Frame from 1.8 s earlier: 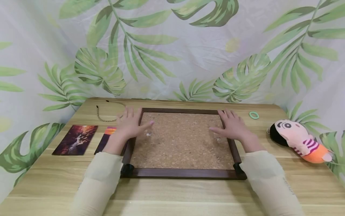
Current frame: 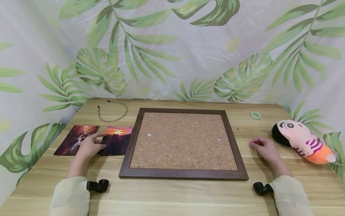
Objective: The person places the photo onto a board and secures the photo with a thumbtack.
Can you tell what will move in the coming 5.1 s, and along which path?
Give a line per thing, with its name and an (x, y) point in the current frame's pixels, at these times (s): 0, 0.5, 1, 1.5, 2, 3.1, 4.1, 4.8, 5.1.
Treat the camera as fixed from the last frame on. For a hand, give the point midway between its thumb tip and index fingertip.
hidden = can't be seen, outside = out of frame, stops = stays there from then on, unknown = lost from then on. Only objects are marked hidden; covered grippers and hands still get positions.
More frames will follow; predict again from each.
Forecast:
sunset mountain photo: (115, 141) (110, 138) (121, 122) (156, 115) (187, 118) (209, 126) stops
pink thumbtack: (251, 144) (251, 137) (248, 128) (237, 114) (227, 108) (219, 118) (218, 120) (216, 114) (215, 113)
left hand: (101, 139) (97, 134) (105, 121) (141, 115) (173, 116) (195, 125) (195, 124) (197, 127) (198, 129)
right hand: (243, 143) (243, 137) (239, 128) (229, 115) (219, 108) (211, 116) (211, 118) (209, 114) (208, 113)

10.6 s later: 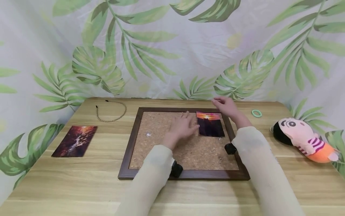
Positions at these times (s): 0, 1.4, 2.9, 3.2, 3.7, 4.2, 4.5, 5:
autumn forest stream photo: (75, 141) (77, 141) (95, 131) (115, 123) (134, 115) (151, 118) (153, 125) (154, 125)
small brass thumbtack: hidden (238, 128) (239, 120) (233, 112) (211, 109) (191, 111) (182, 115) (174, 119)
left hand: (189, 119) (60, 132) (83, 125) (101, 121) (120, 113) (136, 117) (138, 123) (141, 124)
right hand: (206, 100) (232, 126) (232, 118) (225, 111) (204, 109) (185, 110) (176, 115) (168, 118)

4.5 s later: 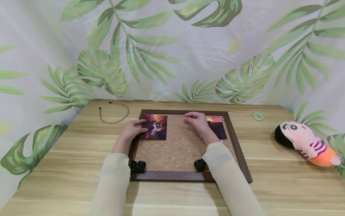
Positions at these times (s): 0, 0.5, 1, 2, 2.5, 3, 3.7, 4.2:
small brass thumbtack: (184, 117) (176, 121) (165, 129) (165, 129) (166, 116) (166, 114) (161, 113) (160, 114)
left hand: (141, 124) (144, 125) (144, 126) (151, 124) (153, 125) unknown
right hand: (178, 117) (170, 120) (160, 129) (160, 129) (159, 117) (160, 114) (155, 114) (154, 114)

